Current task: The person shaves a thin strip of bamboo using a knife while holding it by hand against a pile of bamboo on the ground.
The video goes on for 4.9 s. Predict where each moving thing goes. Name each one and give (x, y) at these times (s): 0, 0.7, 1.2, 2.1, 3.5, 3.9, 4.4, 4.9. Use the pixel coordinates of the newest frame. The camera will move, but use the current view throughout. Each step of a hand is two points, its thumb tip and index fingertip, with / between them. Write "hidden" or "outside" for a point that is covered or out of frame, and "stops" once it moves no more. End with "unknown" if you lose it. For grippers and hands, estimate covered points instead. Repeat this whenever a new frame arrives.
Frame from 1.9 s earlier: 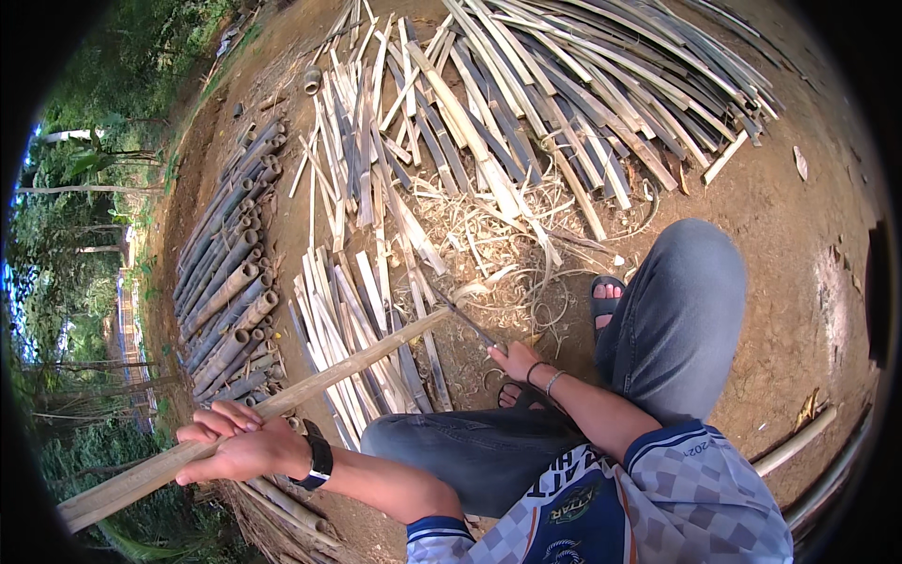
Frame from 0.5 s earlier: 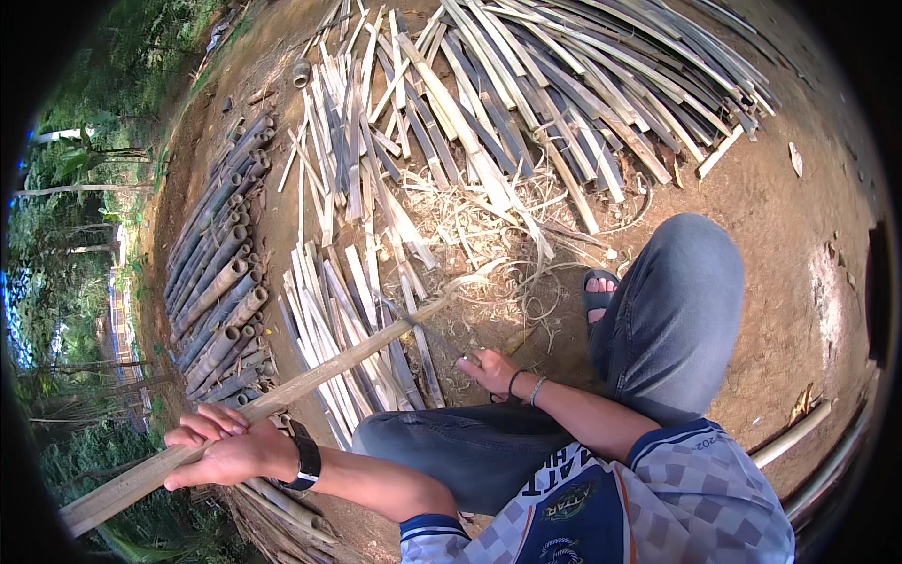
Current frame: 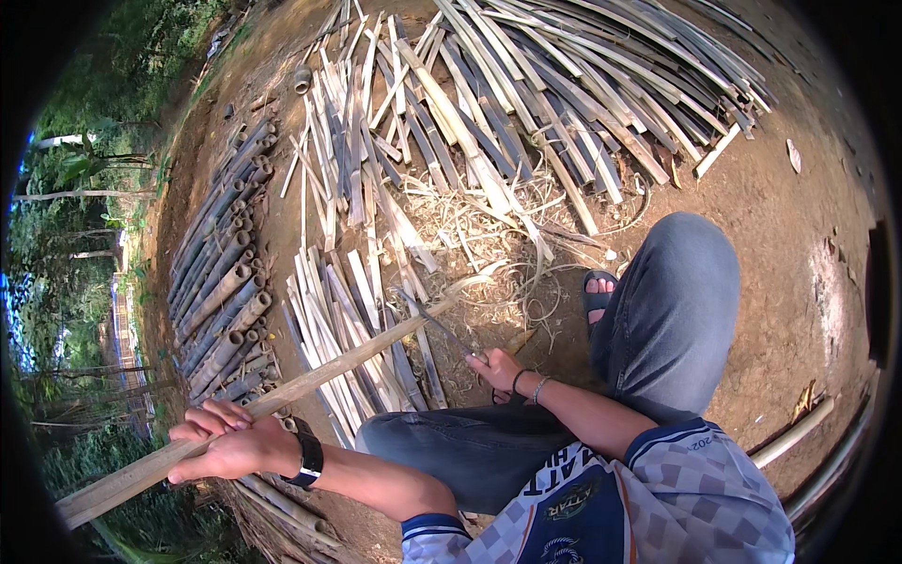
long pale bamboo strip: (299, 386) (288, 391) (282, 405) (285, 396) (292, 411) (293, 411) (297, 406) (302, 407)
long-bladed knife: (451, 336) (460, 323) (409, 358) (402, 373) (419, 341) (423, 341) (426, 337) (416, 348)
left hand: (172, 485)/(199, 436) (172, 482)/(199, 438) (181, 490)/(206, 446) (176, 487)/(205, 443) (190, 505)/(222, 465) stops
right hand: (473, 357)/(492, 366) (473, 357)/(497, 375) (428, 387)/(450, 404) (435, 396)/(455, 407) (435, 383)/(454, 398) (439, 377)/(459, 398) (445, 371)/(464, 393) (435, 377)/(455, 394)

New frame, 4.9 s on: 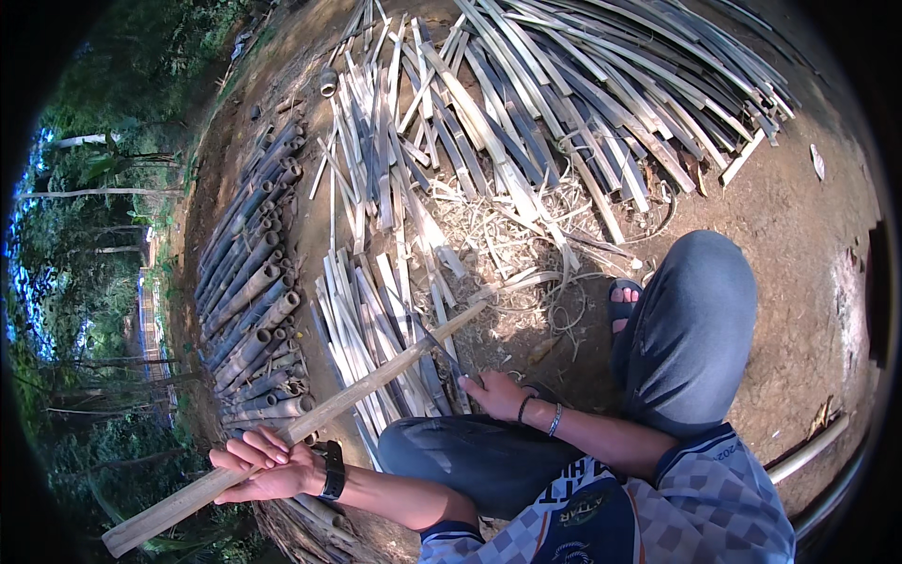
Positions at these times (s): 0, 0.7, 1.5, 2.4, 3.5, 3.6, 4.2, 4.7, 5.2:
long pale bamboo strip: (330, 407) (328, 410) (326, 408) (327, 406) (327, 399) (322, 401) (266, 395) (275, 387) (277, 398)
long-bladed knife: (444, 351) (426, 376) (459, 338) (441, 344) (469, 336) (496, 319) (500, 309) (477, 297) (494, 308)
left hand: (215, 498)/(245, 466) (217, 501)/(249, 467) (214, 501)/(248, 465) (213, 496)/(247, 463) (207, 489)/(242, 456) (206, 485)/(241, 453) (181, 427)/(206, 406) (192, 424)/(215, 410) (194, 412)/(216, 404)
right hand: (461, 381)/(480, 398) (442, 402)/(464, 418) (475, 373)/(494, 392) (471, 379)/(489, 388) (486, 369)/(504, 378) (503, 359)/(521, 371) (526, 335)/(528, 324) (482, 322)/(475, 312) (463, 322)/(464, 314)

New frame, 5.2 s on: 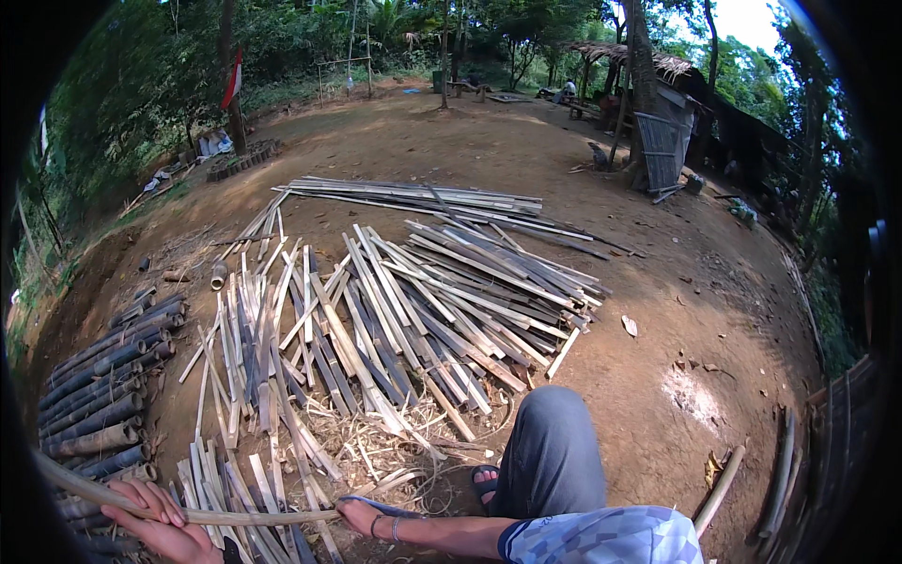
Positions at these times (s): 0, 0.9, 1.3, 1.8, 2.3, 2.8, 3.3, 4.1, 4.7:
long pale bamboo strip: (218, 517) (258, 532) (237, 543) (216, 553) (201, 563) outside (257, 555) (253, 558) outside
long-bladed knife: (375, 505) (376, 505) (384, 506) (395, 512) (382, 511) (331, 541) (338, 541) (335, 546) outside
left hand: (112, 496)/(143, 500) (113, 535)/(154, 529) (117, 545)/(155, 543) unknown
right hand: (347, 517)/(346, 511) (399, 528)/(396, 520) (429, 514)/(428, 500) (439, 527)/(444, 510) (410, 527)/(424, 518) outside outside outside outside

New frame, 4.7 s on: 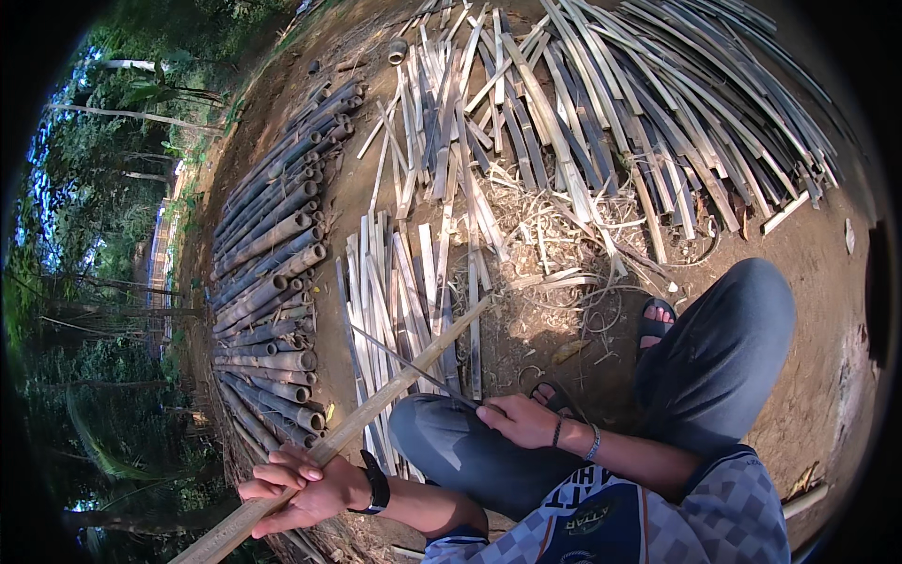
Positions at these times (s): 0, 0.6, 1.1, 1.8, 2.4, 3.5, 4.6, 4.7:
long pale bamboo strip: (364, 415) (375, 425) (380, 426) (392, 424) (396, 421) (401, 418) (392, 420) (392, 420)
long-bladed knife: (423, 374) (418, 381) (428, 374) (438, 367) (438, 362) (445, 360) (416, 392) (427, 379)
left hand: (253, 535)/(275, 490) (273, 559)/(289, 515) (276, 560)/(292, 522) outside/(305, 531) outside/(306, 532) outside/(308, 532) outside/(299, 528) outside/(298, 527)
right hand: (483, 407)/(494, 417) (474, 408)/(489, 417) (474, 406)/(489, 412) (481, 396)/(496, 403) (482, 392)/(497, 401) (484, 390)/(496, 398) (468, 416)/(487, 421) (474, 403)/(492, 411)

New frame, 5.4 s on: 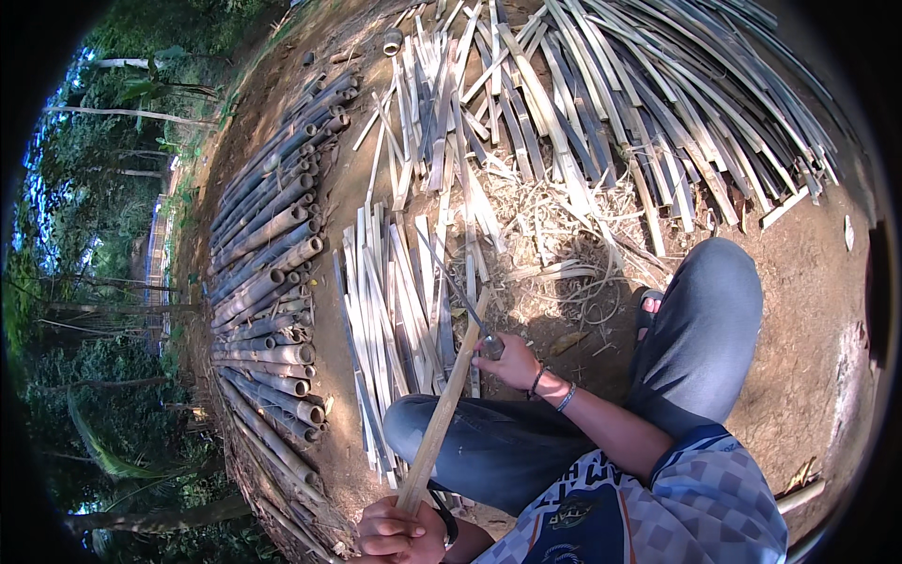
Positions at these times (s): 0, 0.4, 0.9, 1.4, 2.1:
long pale bamboo strip: (440, 420) (459, 421) (466, 423) (428, 414) (436, 417)
long-bladed knife: (464, 299) (464, 296) (479, 291) (562, 246) (453, 303)
left hand: outside/(388, 558) outside outside outside/(356, 549) outside/(372, 560)
right hand: (476, 360)/(481, 348) (477, 354)/(483, 350) (489, 341)/(496, 336) (551, 298)/(563, 297) (477, 357)/(485, 350)

